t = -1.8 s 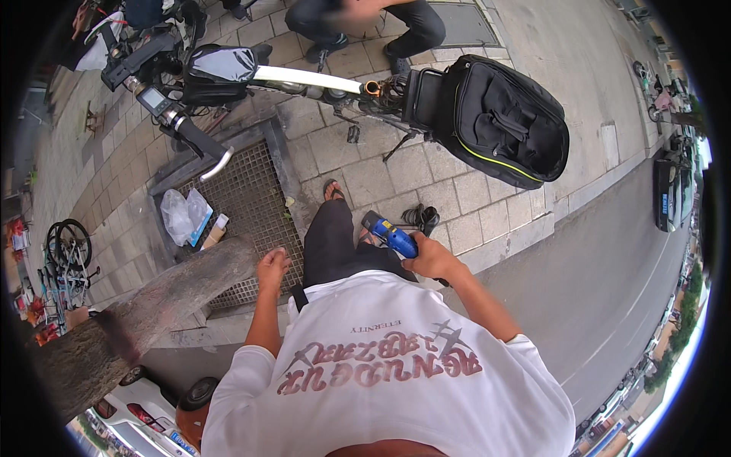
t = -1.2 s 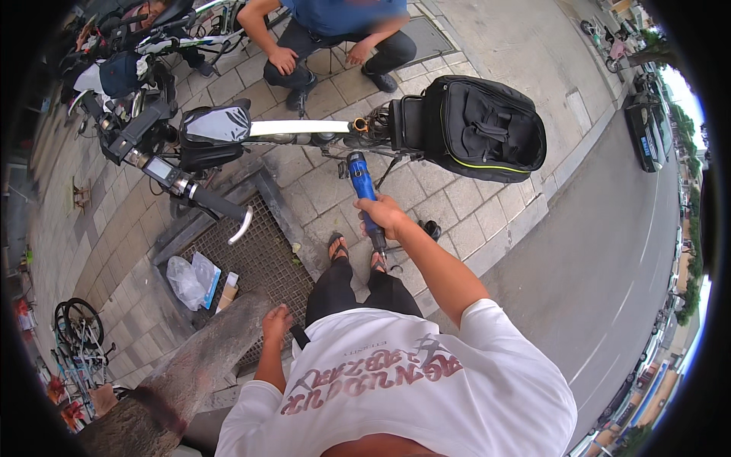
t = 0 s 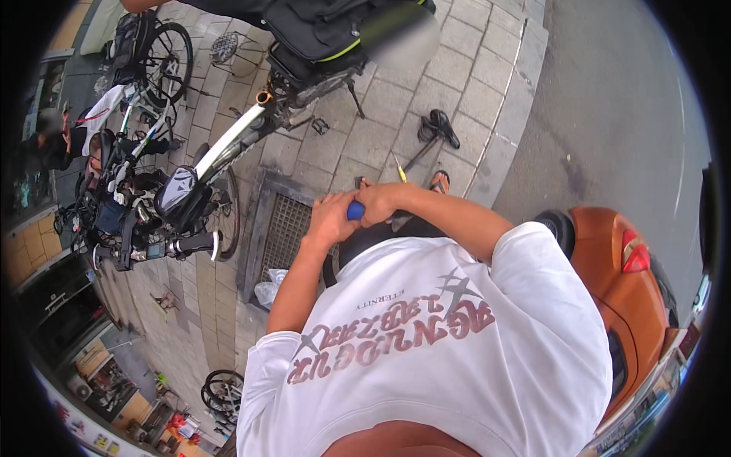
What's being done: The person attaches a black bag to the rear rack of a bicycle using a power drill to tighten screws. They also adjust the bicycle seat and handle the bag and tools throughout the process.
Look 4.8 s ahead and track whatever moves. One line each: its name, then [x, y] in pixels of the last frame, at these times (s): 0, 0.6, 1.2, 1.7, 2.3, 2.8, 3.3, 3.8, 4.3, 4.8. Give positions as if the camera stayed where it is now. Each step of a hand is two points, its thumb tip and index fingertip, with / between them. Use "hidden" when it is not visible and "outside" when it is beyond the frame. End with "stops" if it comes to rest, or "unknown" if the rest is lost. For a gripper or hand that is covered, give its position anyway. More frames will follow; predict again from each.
blue cordless power driver: [355, 210] [355, 220] [372, 180] [390, 161] stops
black bicycle saddle with seatpost: [440, 130] [440, 130] [434, 142] [440, 147] [433, 160] [390, 178] [325, 84] [275, 62] [245, 82] [253, 40]
left hand: [356, 222]/[358, 192] [364, 242]/[359, 239] [382, 184]/[379, 188] [403, 185]/[393, 169] [399, 207]/[389, 195] [352, 214]/[353, 209] [210, 208]/[238, 216] [212, 191]/[251, 182] [227, 173]/[259, 166] [220, 167]/[246, 160]
right hand: [367, 226]/[369, 216] [453, 183]/[459, 174] [427, 147]/[435, 153] [427, 159]/[430, 167] [450, 198]/[444, 190] [416, 199]/[379, 170] [299, 102]/[309, 70] [260, 76]/[268, 50] [237, 93]/[223, 81] [233, 62]/[234, 41]

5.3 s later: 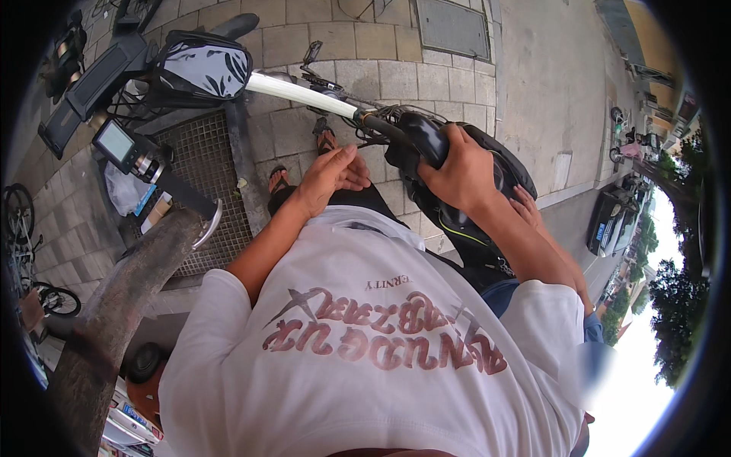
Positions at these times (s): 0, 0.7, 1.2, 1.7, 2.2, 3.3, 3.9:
black bicycle saddle with seatpost: [428, 142] [409, 138] [403, 145] [405, 144] [410, 145] [403, 135] [396, 140]
left hand: [349, 145]/[364, 167] [357, 146]/[357, 132] [365, 135]/[367, 132] [370, 135]/[365, 129] [384, 123]/[380, 122] [374, 121]/[370, 119] [366, 125]/[365, 129]
right hand: [427, 165]/[441, 141] [375, 149]/[381, 124] [415, 97]/[418, 103] [389, 122]/[394, 122] [385, 115]/[402, 120] [377, 115]/[383, 105] [368, 117]/[385, 123]

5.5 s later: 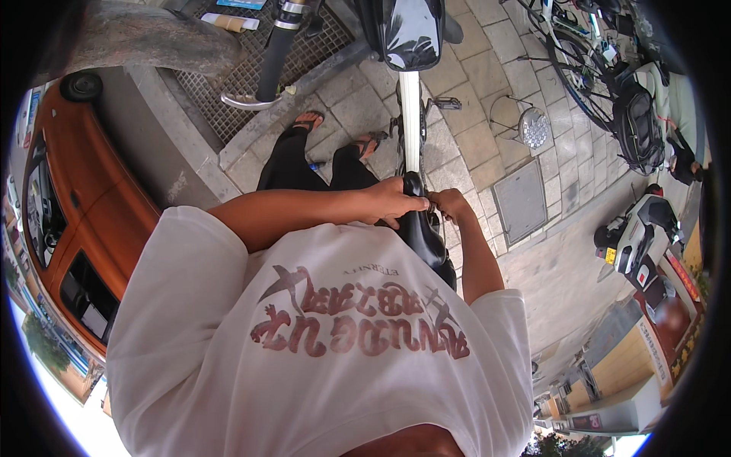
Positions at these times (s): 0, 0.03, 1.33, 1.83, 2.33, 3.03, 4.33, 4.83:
black bicycle saddle with seatpost: [423, 228] [421, 228] [422, 223] [420, 217] [414, 206] [426, 232] stops
left hand: [427, 204]/[426, 202] [427, 203]/[426, 202] [425, 205]/[421, 201] [428, 205]/[423, 201] [428, 199]/[418, 197] [292, 136]/[270, 145] [243, 215]/[239, 216] [205, 211]/[203, 215]
right hand: [431, 197]/[433, 206] [430, 196]/[434, 207] [417, 185]/[433, 186] [413, 184]/[420, 180] [412, 168]/[419, 168] [350, 313]/[336, 312] [282, 315]/[279, 313] [283, 302]/[285, 300]

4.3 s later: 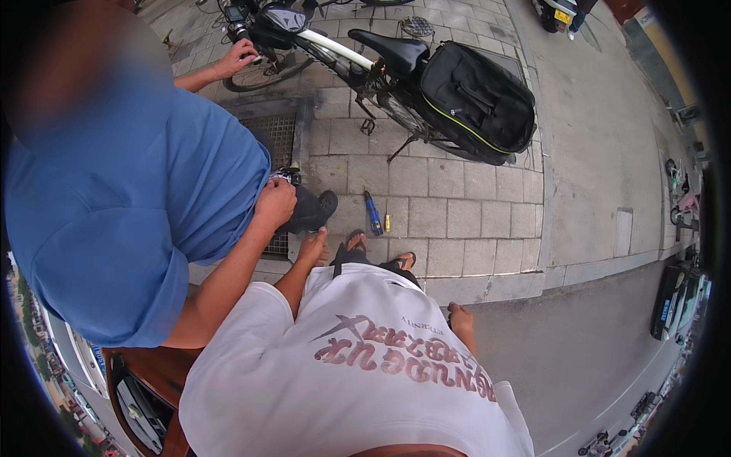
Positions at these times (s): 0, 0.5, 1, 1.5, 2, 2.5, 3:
yellow-handled screwdriver: [387, 219] [387, 219] [387, 219] [387, 219] [387, 219] [387, 219] [384, 238]
left hand: [324, 228]/[326, 245] [293, 263]/[298, 279] [323, 252]/[326, 264] [311, 262]/[307, 276] [353, 236]/[340, 234] [378, 229]/[367, 220] [367, 226]/[367, 223]
right hand: [452, 303]/[449, 308] [441, 291]/[443, 293] [460, 314]/[458, 317] [454, 303]/[452, 306] [404, 280]/[406, 282] [387, 235]/[389, 233] [372, 249]/[374, 251]

